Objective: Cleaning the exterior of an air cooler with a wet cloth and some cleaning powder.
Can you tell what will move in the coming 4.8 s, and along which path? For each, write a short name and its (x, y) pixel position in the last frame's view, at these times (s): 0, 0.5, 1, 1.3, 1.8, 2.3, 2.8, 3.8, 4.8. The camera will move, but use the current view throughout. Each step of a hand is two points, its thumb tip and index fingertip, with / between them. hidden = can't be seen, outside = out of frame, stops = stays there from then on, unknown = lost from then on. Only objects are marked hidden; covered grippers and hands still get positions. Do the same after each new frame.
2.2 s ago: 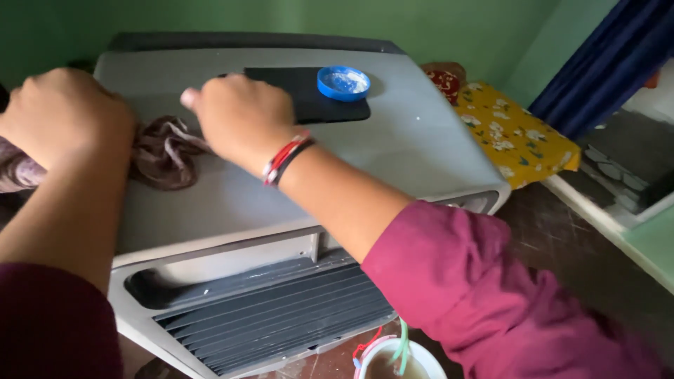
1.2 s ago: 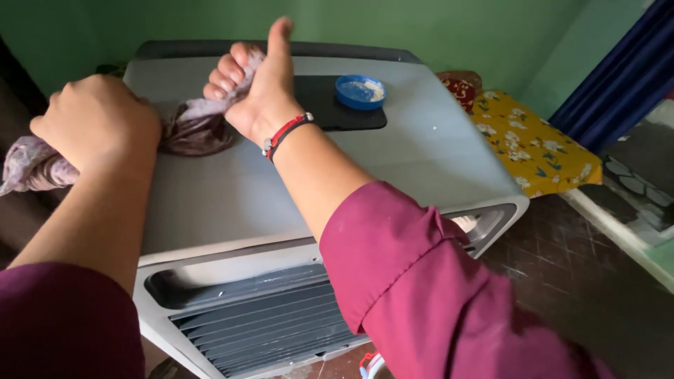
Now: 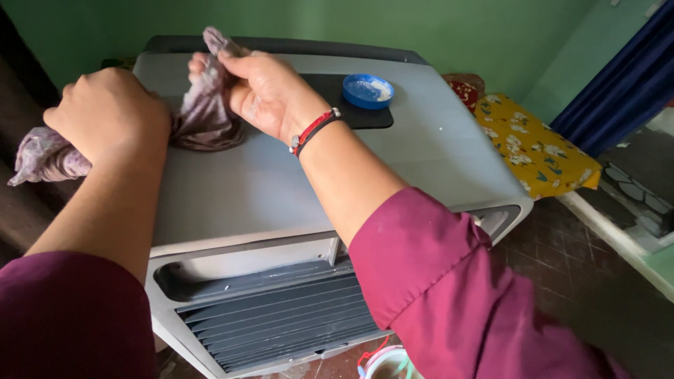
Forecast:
mauve patterned cloth: (200, 121) (201, 131) (192, 128) (182, 136) (173, 119) (197, 121) (203, 117) (223, 124) (230, 129)
left hand: (133, 98)/(129, 100) (143, 103)/(134, 100) (149, 104)/(128, 106) (151, 101)/(122, 110) (133, 96)/(113, 108) (156, 105)/(134, 107) (152, 106)/(137, 107) (175, 116)/(158, 113) (186, 98)/(166, 100)
right hand: (223, 48)/(208, 40) (246, 86)/(246, 93) (213, 112)/(215, 86) (168, 111)/(152, 86) (177, 105)/(177, 94) (205, 86)/(185, 70) (208, 68)/(206, 73) (236, 86)/(230, 85) (220, 97)/(224, 94)

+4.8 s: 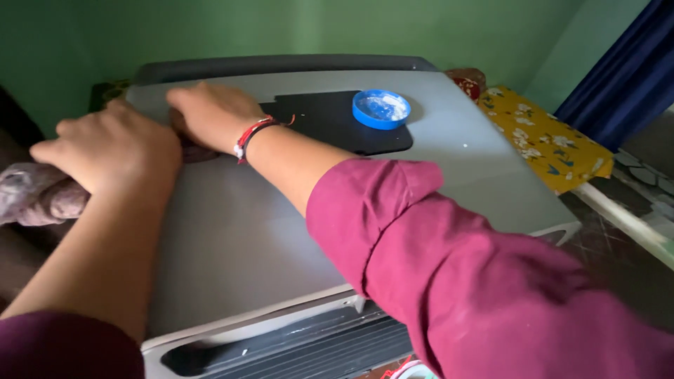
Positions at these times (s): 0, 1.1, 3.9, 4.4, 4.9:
mauve patterned cloth: (192, 151) (196, 139) (243, 126) (251, 132) (257, 130)
left hand: (137, 122)/(116, 126) (152, 131)/(130, 134) (232, 109)/(184, 41) (238, 108)/(205, 65) unknown
right hand: (176, 118)/(180, 114) (183, 128)/(168, 106) (256, 102)/(250, 84) (262, 106)/(262, 89) (275, 119)/(274, 97)

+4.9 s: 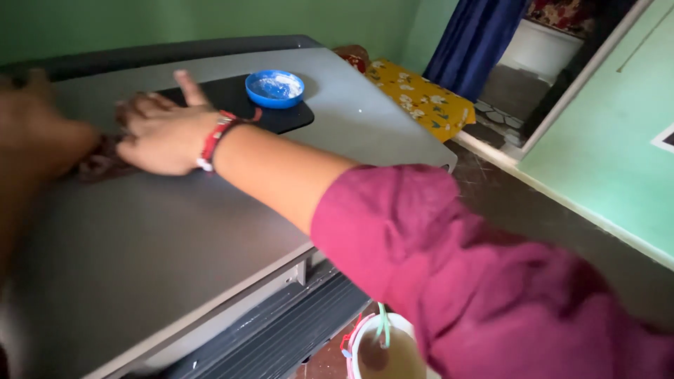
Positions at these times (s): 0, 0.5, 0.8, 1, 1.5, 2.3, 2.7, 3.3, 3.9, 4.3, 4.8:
mauve patterned cloth: (103, 160) (137, 159) (120, 166) (123, 173) (117, 190) (116, 184) (88, 200) (98, 188) (123, 185) (106, 181) (111, 179)
right hand: (119, 144)/(119, 118) (153, 138)/(156, 96) (133, 131)/(130, 96) (144, 152)/(133, 111) (131, 165)/(121, 123) (137, 159)/(142, 116) (93, 165)/(89, 133) (109, 160)/(112, 136) (110, 156)/(97, 132) (95, 147)/(125, 143) (96, 121)/(75, 97)

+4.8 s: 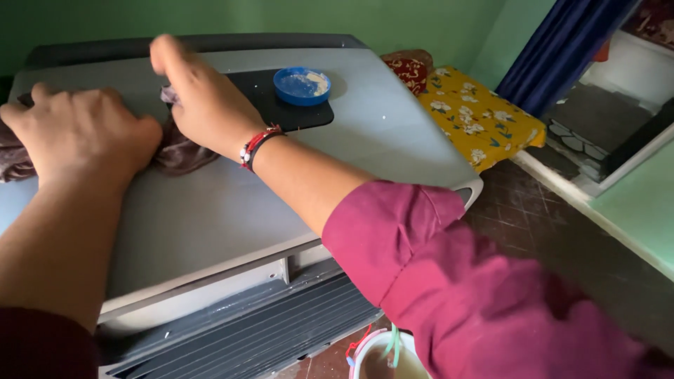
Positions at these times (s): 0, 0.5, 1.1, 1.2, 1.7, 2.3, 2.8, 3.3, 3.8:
mauve patterned cloth: (179, 153) (177, 148) (185, 137) (187, 136) (187, 114) (193, 115) (173, 126) (184, 151) (187, 157)
left hand: (130, 125)/(102, 120) (133, 112)/(105, 117) (139, 108)/(111, 115) (137, 108)/(110, 117) (131, 107)/(105, 112) (133, 107)/(106, 112) (114, 115)/(92, 107) (108, 109)/(91, 110) (121, 117)/(96, 111)
right hand: (177, 96)/(163, 71) (146, 22)/(183, 81) (152, 21)/(186, 79) (160, 25)/(191, 76) (216, 9)/(221, 47) (198, 22)/(207, 39) (199, 99)/(198, 82) (178, 105)/(194, 114) (176, 131)/(171, 89)

